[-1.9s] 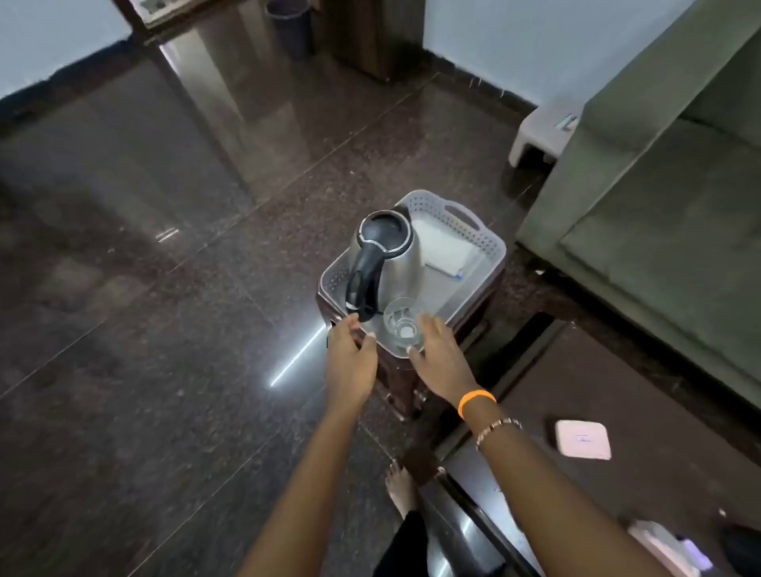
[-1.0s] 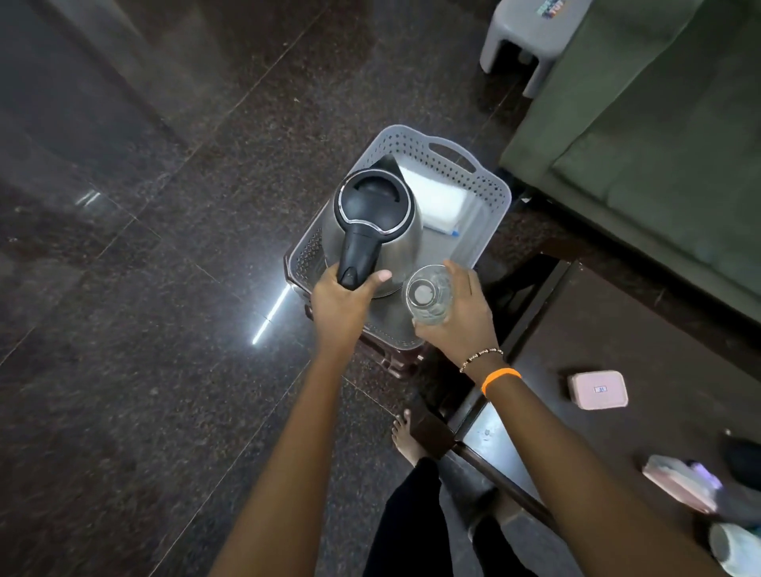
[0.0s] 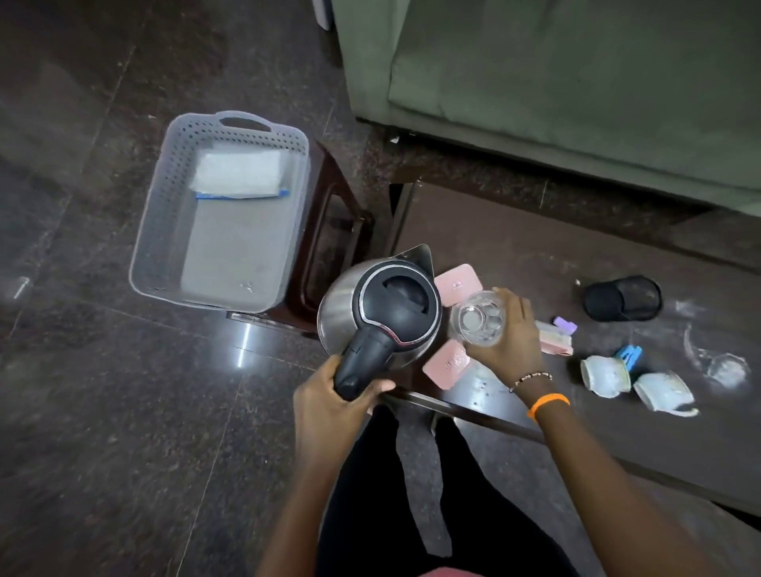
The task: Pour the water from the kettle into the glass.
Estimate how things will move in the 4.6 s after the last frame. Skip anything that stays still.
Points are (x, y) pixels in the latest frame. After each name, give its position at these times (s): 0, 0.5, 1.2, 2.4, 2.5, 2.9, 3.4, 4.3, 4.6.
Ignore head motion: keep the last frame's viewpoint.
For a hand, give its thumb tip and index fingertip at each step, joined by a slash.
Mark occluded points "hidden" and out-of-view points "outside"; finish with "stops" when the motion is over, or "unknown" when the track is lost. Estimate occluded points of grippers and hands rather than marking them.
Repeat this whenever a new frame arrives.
steel kettle with black handle: (380, 312) (452, 345) (483, 359) (506, 343) (507, 342) (506, 345) (501, 349) (503, 357) (503, 357)
left hand: (395, 381)/(365, 380) (457, 393)/(420, 383) (476, 388)/(451, 390) (482, 348)/(475, 352) (484, 347)/(475, 352) (482, 347)/(476, 355) (479, 345)/(472, 356) (483, 346)/(474, 365) (482, 346)/(474, 366)
right hand: (466, 344)/(489, 296) (485, 343)/(497, 298) (501, 349)/(505, 307) (515, 353)/(505, 308) (515, 354)/(505, 309) (515, 351)/(504, 309) (505, 337)/(503, 311) stops

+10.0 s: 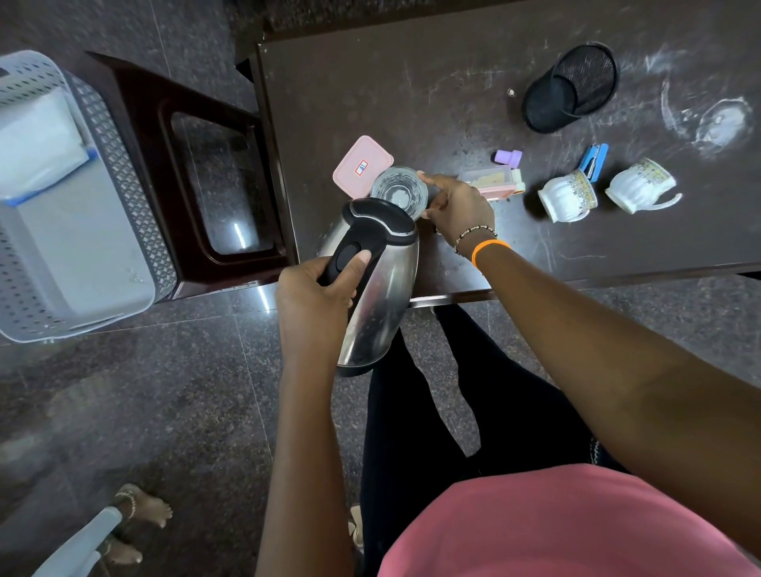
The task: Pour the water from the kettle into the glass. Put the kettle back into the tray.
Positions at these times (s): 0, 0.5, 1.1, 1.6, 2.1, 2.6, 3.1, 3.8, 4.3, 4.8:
steel kettle with black handle: (369, 278) (369, 278) (367, 278) (368, 275) (366, 260) (323, 278) (114, 262) (43, 220) (59, 222) (55, 248)
left hand: (365, 248)/(358, 289) (366, 244)/(359, 286) (363, 244)/(351, 287) (370, 260)/(354, 284) (368, 278)/(339, 297) (239, 340)/(234, 370) outside outside outside outside
right hand: (424, 213)/(418, 176) (423, 213)/(417, 176) (425, 213)/(417, 176) (426, 212)/(417, 176) (428, 212)/(418, 176) (353, 224)/(346, 218) (111, 237)/(104, 247) (130, 253)/(114, 222) (122, 259)/(95, 241) (132, 253)/(129, 240)

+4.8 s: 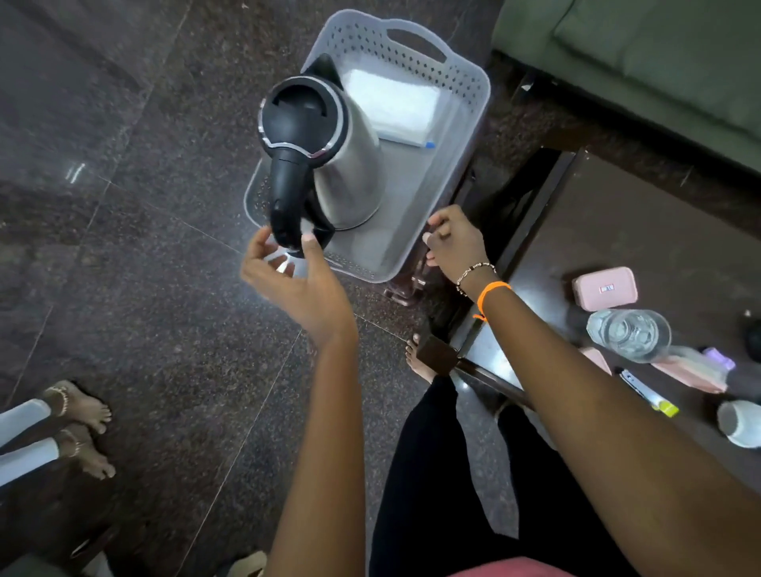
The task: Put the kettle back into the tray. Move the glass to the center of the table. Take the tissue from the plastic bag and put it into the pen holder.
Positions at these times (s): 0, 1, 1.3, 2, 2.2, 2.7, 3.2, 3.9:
clear drinking glass: (629, 333) (647, 326) (720, 312) (736, 311) (741, 317) stops
plastic zip bag of tissues: (392, 109) (392, 109) (392, 109) (392, 109) (392, 109) (392, 109) (392, 109) (493, 150)
left hand: (308, 235)/(277, 229) (671, 354)/(686, 342) (733, 346)/(751, 339) (745, 329)/outside (715, 313)/(740, 306) (463, 230)/(480, 217) (389, 207)/(398, 199) (493, 181)/(481, 205)
right hand: (430, 237)/(433, 226) (664, 354)/(705, 314) (737, 339)/outside (759, 323)/outside (738, 311)/(734, 297) (488, 202)/(475, 198) (420, 180)/(415, 170) (528, 202)/(539, 180)

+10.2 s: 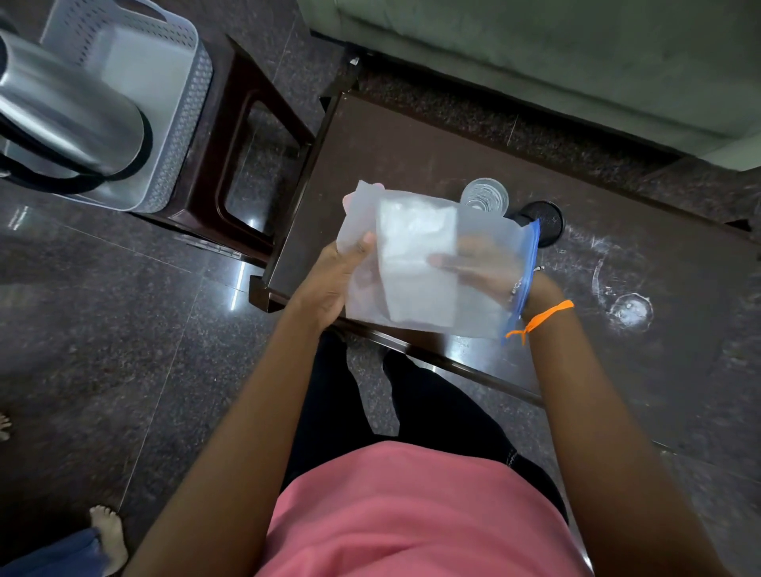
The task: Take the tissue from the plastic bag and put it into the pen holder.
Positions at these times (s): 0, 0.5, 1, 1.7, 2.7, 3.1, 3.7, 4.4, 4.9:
plastic zip bag of tissues: (434, 262) (432, 264) (410, 260) (386, 241) (381, 295) (409, 195) (420, 220) (437, 211) (437, 211)
white tissue: hidden hidden (432, 271) (430, 280) (447, 325) (477, 307) (463, 293) (471, 265) (542, 240)
left hand: (375, 235)/(390, 231) (388, 251)/(398, 238) (372, 254)/(360, 240) (357, 265)/(356, 257) (359, 280)/(353, 284) (385, 216)/(382, 209) (390, 244)/(372, 251) (465, 252)/(472, 242) (477, 253)/(484, 249)
right hand: (434, 258)/(428, 250) (407, 236)/(392, 228) (430, 238)/(417, 227) (424, 260)/(424, 265) (455, 295)/(442, 306) (492, 294)/(478, 296) (466, 298)/(461, 281) (478, 259)/(489, 267) (549, 248)/(554, 243)

